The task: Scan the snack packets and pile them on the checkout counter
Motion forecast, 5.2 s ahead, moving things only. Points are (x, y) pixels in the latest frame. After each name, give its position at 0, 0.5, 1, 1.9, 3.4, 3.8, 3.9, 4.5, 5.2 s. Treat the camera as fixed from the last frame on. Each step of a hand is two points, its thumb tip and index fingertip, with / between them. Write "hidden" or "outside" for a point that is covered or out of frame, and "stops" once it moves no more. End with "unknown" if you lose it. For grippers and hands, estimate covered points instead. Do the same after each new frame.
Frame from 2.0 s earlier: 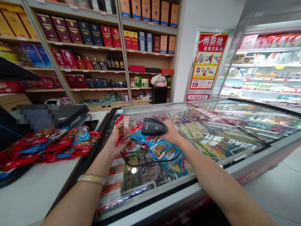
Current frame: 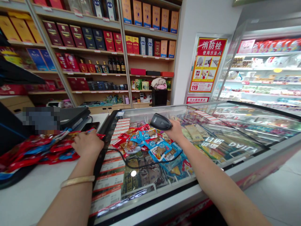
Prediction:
black handheld barcode scanner: (161, 122) (160, 123) (160, 123) (158, 124) (167, 118) (166, 118) (166, 118) (155, 128) (160, 122)
blue snack packet: (88, 132) (93, 132) (113, 121) (134, 122) (148, 137) stops
red snack packet: hidden hidden hidden (89, 136) hidden (110, 123) (112, 124) (122, 125) (127, 124)
left hand: (102, 138)/(98, 135) (95, 135)/(96, 130) (111, 126)/(104, 129) (132, 129)/(126, 131) (106, 133)/(104, 125) (110, 125)/(103, 118) (113, 125)/(106, 121) (124, 126)/(114, 122) (127, 126)/(120, 122)
right hand: (161, 129)/(163, 128) (161, 130)/(162, 128) (161, 129)/(163, 128) (159, 130)/(161, 128) (165, 123)/(167, 120) (165, 124)/(167, 121) (165, 124)/(166, 121) (157, 134)/(157, 129) (161, 129)/(162, 126)

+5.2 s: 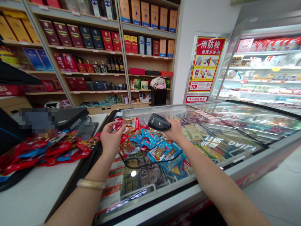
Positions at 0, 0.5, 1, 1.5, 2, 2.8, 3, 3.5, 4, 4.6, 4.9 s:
black handheld barcode scanner: (159, 122) (167, 117) (165, 119) (165, 118) (159, 122) (152, 131) (153, 129) (164, 120) (163, 121) stops
red snack packet: (126, 124) (147, 131) (147, 134) (147, 134) (147, 134) hidden hidden hidden hidden hidden hidden
red snack packet: (91, 142) (91, 142) (100, 137) (99, 121) (114, 125) (123, 126) (123, 126) (148, 136) stops
red snack packet: hidden hidden hidden (79, 155) (79, 155) (79, 155) (79, 155) (79, 155) (79, 155) (75, 155) (103, 129)
left hand: (126, 126)/(118, 123) (143, 136)/(144, 128) (100, 142)/(98, 140) (102, 123)/(105, 123) (119, 126)/(115, 128) (127, 128)/(124, 129) (126, 128)/(123, 129) (143, 139)/(142, 132) unknown
right hand: (160, 129)/(161, 126) (167, 123)/(169, 123) (165, 124)/(167, 123) (164, 124)/(167, 123) (159, 129)/(161, 126) (156, 137)/(154, 131) (157, 135)/(156, 130) (164, 126)/(166, 123) (164, 126)/(166, 124) stops

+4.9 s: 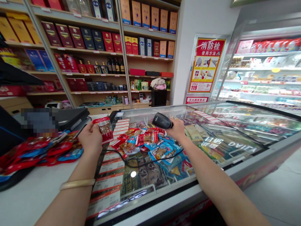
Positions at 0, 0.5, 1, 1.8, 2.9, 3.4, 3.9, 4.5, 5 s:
black handheld barcode scanner: (162, 121) (154, 128) (150, 131) (168, 116) (163, 121) (161, 122) (154, 129) (149, 132) (159, 123)
red snack packet: (103, 129) (120, 128) (124, 129) (149, 132) (145, 136) (145, 136) hidden hidden hidden
blue snack packet: (71, 155) (71, 155) (71, 155) (71, 155) (62, 159) (101, 122) (123, 127) (131, 129) (141, 137)
left hand: (98, 125)/(99, 123) (114, 127)/(111, 127) (118, 128)/(116, 127) (147, 138)/(151, 135) (89, 132)/(82, 129) (109, 126)/(99, 116) (125, 132)/(121, 120) (130, 134)/(130, 121) (138, 135)/(142, 135)
right hand: (163, 127)/(164, 125) (157, 135)/(156, 130) (154, 137)/(155, 134) (168, 123)/(170, 122) (162, 126)/(165, 125) (162, 128)/(163, 125) (157, 134)/(156, 128) (155, 137)/(152, 131) (160, 130)/(161, 125)

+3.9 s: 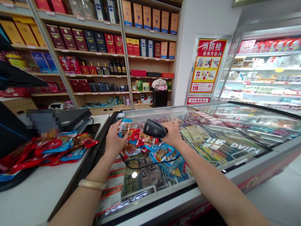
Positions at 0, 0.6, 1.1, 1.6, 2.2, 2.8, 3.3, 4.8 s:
black handheld barcode scanner: (155, 129) (150, 133) (160, 123) (160, 124) (158, 126) (158, 126) (154, 131) (165, 122)
blue snack packet: (124, 127) (132, 129) (141, 138) (134, 139) stops
red snack packet: (87, 143) (87, 143) (87, 143) (87, 143) (105, 133) (121, 125) (127, 128) (150, 134)
left hand: (126, 133)/(123, 121) (131, 134)/(131, 122) (139, 136)/(143, 136) (116, 132)/(115, 125) (106, 139)/(106, 138) (122, 128)/(116, 127) (126, 128)/(119, 127) (99, 125)/(92, 119)
right hand: (158, 135)/(157, 129) (156, 138)/(153, 132) (161, 131)/(162, 126) (162, 131)/(162, 126) (161, 132)/(161, 128) (161, 132)/(160, 128) (158, 137)/(156, 131) (165, 128)/(167, 125)

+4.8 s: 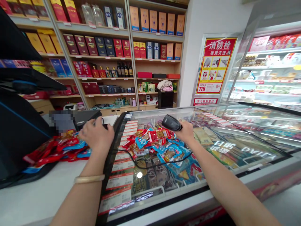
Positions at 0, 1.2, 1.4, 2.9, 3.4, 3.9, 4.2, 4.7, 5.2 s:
black handheld barcode scanner: (172, 123) (169, 124) (167, 125) (168, 124) (168, 124) (168, 124) (168, 124) (159, 135) (158, 138)
red snack packet: hidden (118, 127) (125, 125) (146, 132) (143, 134) (143, 134) (143, 134) hidden hidden
blue snack packet: hidden (96, 138) (96, 138) (96, 138) (100, 138) (108, 134) (113, 131) (128, 133) (130, 134)
left hand: (110, 125)/(104, 119) (117, 128)/(114, 124) (126, 131)/(120, 129) (140, 136)/(144, 130) (103, 144)/(105, 138) unknown
right hand: (172, 129)/(174, 126) (169, 129)/(171, 127) (168, 131)/(169, 129) (168, 130)/(169, 128) (168, 131)/(170, 130) (168, 131)/(170, 130) (167, 131)/(169, 130) (163, 141)/(161, 135) (162, 142)/(160, 137)

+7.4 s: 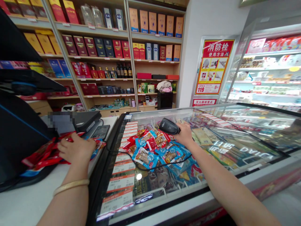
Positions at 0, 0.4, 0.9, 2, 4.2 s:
black handheld barcode scanner: (169, 127) (168, 128) (168, 127) (159, 137) (165, 130)
red snack packet: hidden (72, 137) hidden (129, 132) (147, 136)
left hand: (92, 137)/(78, 135) (81, 138)/(67, 139) unknown
right hand: (171, 133)/(171, 130) (170, 134)/(170, 129) (171, 134)/(171, 130) (164, 142)/(161, 136) (168, 136)/(167, 131)

